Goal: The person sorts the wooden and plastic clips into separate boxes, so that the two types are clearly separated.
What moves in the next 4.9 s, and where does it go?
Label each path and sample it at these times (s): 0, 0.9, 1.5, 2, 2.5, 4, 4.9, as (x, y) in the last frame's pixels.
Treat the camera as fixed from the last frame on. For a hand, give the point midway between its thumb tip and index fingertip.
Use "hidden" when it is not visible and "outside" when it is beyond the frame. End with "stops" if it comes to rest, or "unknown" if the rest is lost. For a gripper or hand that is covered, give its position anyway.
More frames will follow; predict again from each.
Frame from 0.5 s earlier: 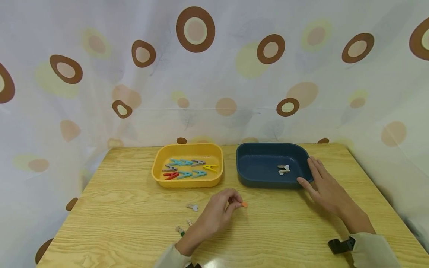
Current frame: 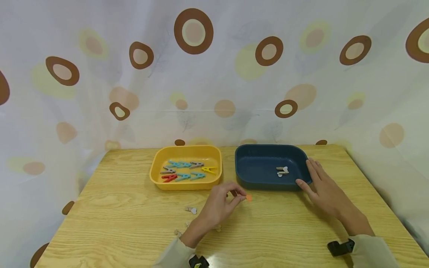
wooden clip with orange heart: (247, 197) (255, 177) (262, 165) (266, 161) (273, 158) (279, 165) (279, 165)
left hand: (250, 195) (257, 175) (263, 165) (267, 161) (275, 157) (281, 157) (280, 160)

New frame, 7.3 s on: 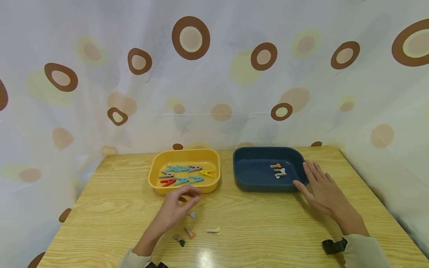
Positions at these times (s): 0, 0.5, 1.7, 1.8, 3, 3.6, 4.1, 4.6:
wooden clip with white heart: (192, 214) (192, 214) (192, 209) (192, 209) (198, 200) (203, 200) (208, 200) (223, 195)
left hand: (206, 193) (198, 201) (197, 207) (197, 207) (202, 199) (206, 199) (212, 199) (225, 193)

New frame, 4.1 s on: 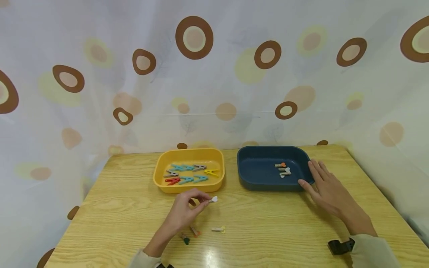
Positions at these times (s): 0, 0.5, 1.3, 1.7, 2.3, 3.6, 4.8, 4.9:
wooden clip with white heart: (212, 199) (227, 195) (259, 171) (271, 166) (275, 168) (275, 172) stops
left hand: (216, 198) (229, 193) (259, 171) (271, 166) (275, 166) stops

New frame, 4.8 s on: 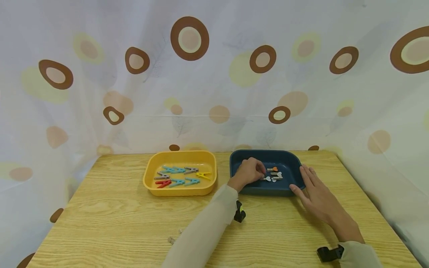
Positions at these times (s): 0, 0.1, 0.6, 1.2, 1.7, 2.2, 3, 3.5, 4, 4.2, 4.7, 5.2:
wooden clip with yellow heart: hidden hidden hidden hidden (209, 234) (209, 234) (209, 234) (208, 234) (209, 230) (208, 223) (205, 216) (207, 209)
left hand: (267, 174) (269, 173) (268, 172) (256, 179) (241, 190) (223, 204) (214, 227) (212, 231) (212, 225) (211, 220) (208, 212) (209, 207)

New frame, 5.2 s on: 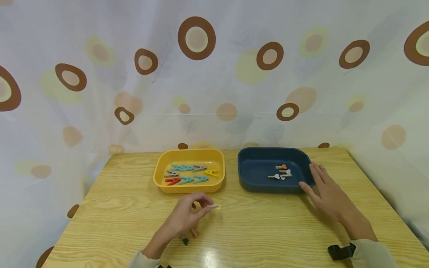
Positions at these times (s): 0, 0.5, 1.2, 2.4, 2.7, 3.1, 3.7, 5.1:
wooden clip with yellow heart: (215, 206) (221, 198) (233, 180) (257, 161) (262, 157) (266, 156) (269, 154) (265, 170)
left hand: (218, 204) (223, 197) (234, 178) (257, 160) (261, 157) (266, 156) (269, 154) (269, 153)

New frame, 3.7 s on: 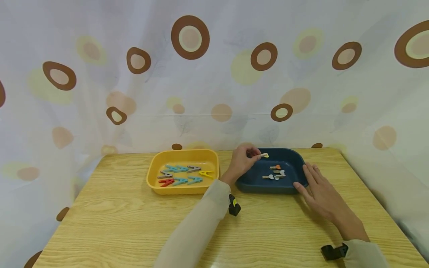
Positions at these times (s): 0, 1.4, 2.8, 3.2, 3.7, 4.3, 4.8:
wooden clip with yellow heart: (263, 155) (260, 170) stops
left hand: (263, 155) (264, 154) (242, 177) (219, 185) (200, 198) (193, 216) (194, 225)

